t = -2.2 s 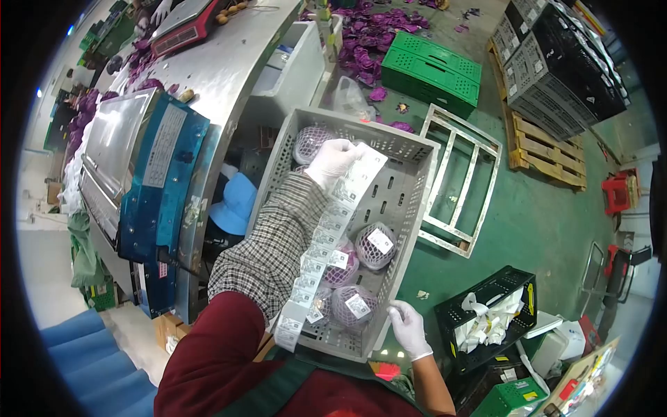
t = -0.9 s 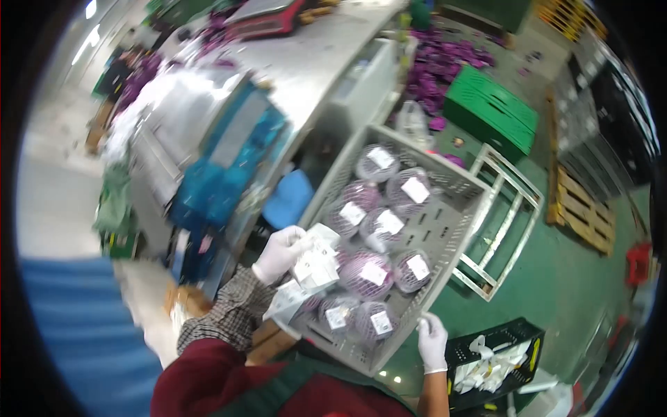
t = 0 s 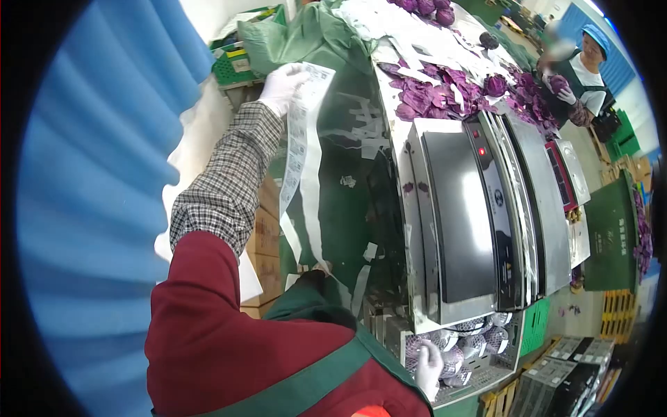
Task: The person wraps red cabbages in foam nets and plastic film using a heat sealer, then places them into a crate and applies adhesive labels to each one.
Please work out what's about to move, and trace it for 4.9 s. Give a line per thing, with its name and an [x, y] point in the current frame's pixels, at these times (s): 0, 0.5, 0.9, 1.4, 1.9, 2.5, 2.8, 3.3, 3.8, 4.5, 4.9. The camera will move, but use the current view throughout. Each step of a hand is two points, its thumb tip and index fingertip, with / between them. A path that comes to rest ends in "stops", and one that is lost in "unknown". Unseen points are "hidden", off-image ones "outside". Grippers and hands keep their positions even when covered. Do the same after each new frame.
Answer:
long strip of printed labels: [300, 151] [337, 139] [355, 151] stops
white sheet of green stickers: [249, 279] [249, 279] [249, 279] [249, 279] [249, 279] [231, 280] [249, 282] [306, 294] [362, 330] [405, 370] [406, 377]
left hand: [308, 75]/[310, 69] [350, 75]/[354, 76] [377, 84]/[374, 87] [382, 84]/[368, 81] [234, 288]/[231, 291] [209, 287]/[206, 285] [233, 292]/[231, 291] [281, 336]/[281, 333] [288, 353]/[288, 307] [390, 393]/[410, 385] [427, 391]/[423, 389]
right hand: [423, 349]/[421, 342] [387, 308]/[390, 304] [374, 288]/[381, 288] [379, 287]/[380, 290] [351, 304]/[352, 301] [299, 308]/[302, 306] [251, 278]/[261, 283] [317, 321]/[313, 318] [392, 386]/[402, 368] outside outside

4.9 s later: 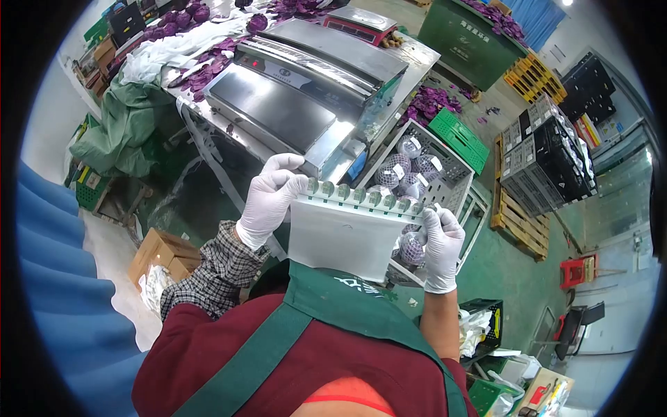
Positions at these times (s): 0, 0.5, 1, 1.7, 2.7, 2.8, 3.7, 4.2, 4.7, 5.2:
white sheet of green stickers: [347, 229] [351, 205] [357, 217] [359, 202] [326, 233] [325, 234] [339, 236] [348, 237] [337, 247] [330, 245]
left hand: [306, 180]/[306, 186] [309, 159]/[312, 161] [336, 148]/[336, 153] [334, 135]/[336, 142] [305, 178]/[307, 179] [302, 182]/[305, 182] [318, 191]/[321, 194] [326, 196]/[328, 197] [306, 212]/[308, 215] [303, 209]/[306, 212]
right hand: [428, 208]/[424, 214] [434, 203]/[426, 213] [434, 196]/[434, 179] [498, 199]/[492, 206] [428, 236]/[428, 237] [423, 229]/[423, 231] [424, 203]/[424, 202] [401, 193]/[399, 189] [396, 182]/[397, 182] [375, 212]/[375, 209]

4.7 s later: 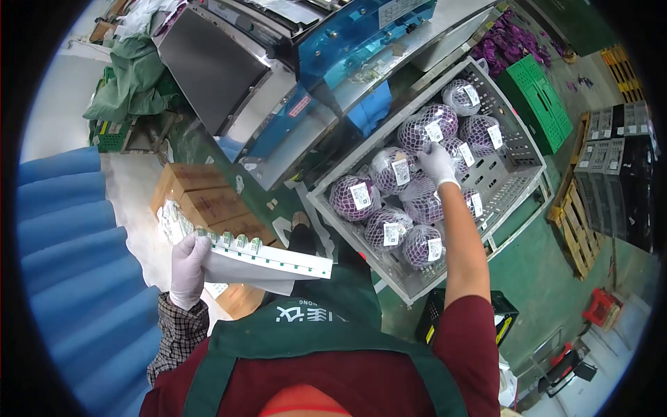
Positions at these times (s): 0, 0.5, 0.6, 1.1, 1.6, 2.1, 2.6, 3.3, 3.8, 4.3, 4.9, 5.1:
white sheet of green stickers: [265, 266] [258, 261] [257, 259] [281, 265] [334, 248] [383, 212] [279, 245] [268, 198] stops
narrow sticker sheet edge strip: hidden hidden hidden hidden [389, 296] [417, 283] hidden hidden hidden hidden hidden hidden
left hand: [206, 238]/[212, 239] [205, 232]/[212, 233] [208, 230]/[213, 234] [259, 233]/[258, 241] [322, 252]/[317, 253] [378, 258]/[401, 202] [253, 243]/[256, 237] [224, 238]/[209, 226] [235, 237]/[225, 230] [244, 242]/[236, 237] [252, 236]/[243, 232] [254, 235]/[243, 231]
right hand: [417, 156]/[420, 155] [379, 189]/[380, 185] [376, 191]/[378, 187] [278, 235]/[279, 214] [394, 214]/[389, 212] [427, 232]/[419, 228] [491, 196]/[491, 200] [485, 164]/[482, 168] [478, 159]/[478, 163] [448, 122]/[460, 119] [505, 144]/[507, 138] [499, 148]/[503, 147]

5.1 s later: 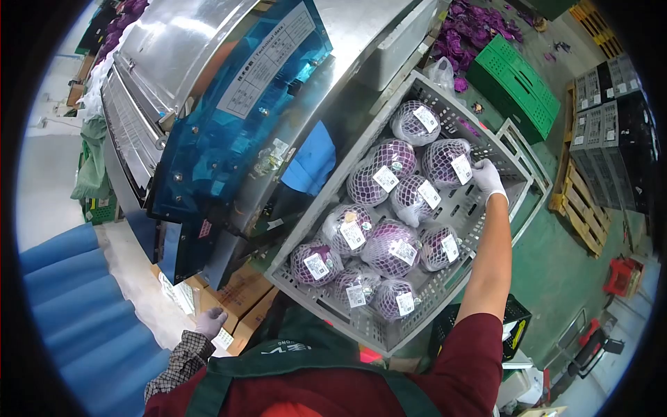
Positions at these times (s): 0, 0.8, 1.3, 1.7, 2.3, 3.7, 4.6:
left hand: [227, 315]/[220, 310] [233, 322]/[229, 319] [238, 317]/[234, 315] [240, 317]/[237, 315] [245, 317]/[240, 314] [406, 336]/[415, 324] [386, 263]/[375, 233]
right hand: [472, 170]/[477, 167] [448, 115]/[444, 106] [444, 121]/[442, 106] [422, 113]/[435, 102] [444, 151]/[461, 143] [407, 377]/[425, 368] [515, 341]/[516, 337]

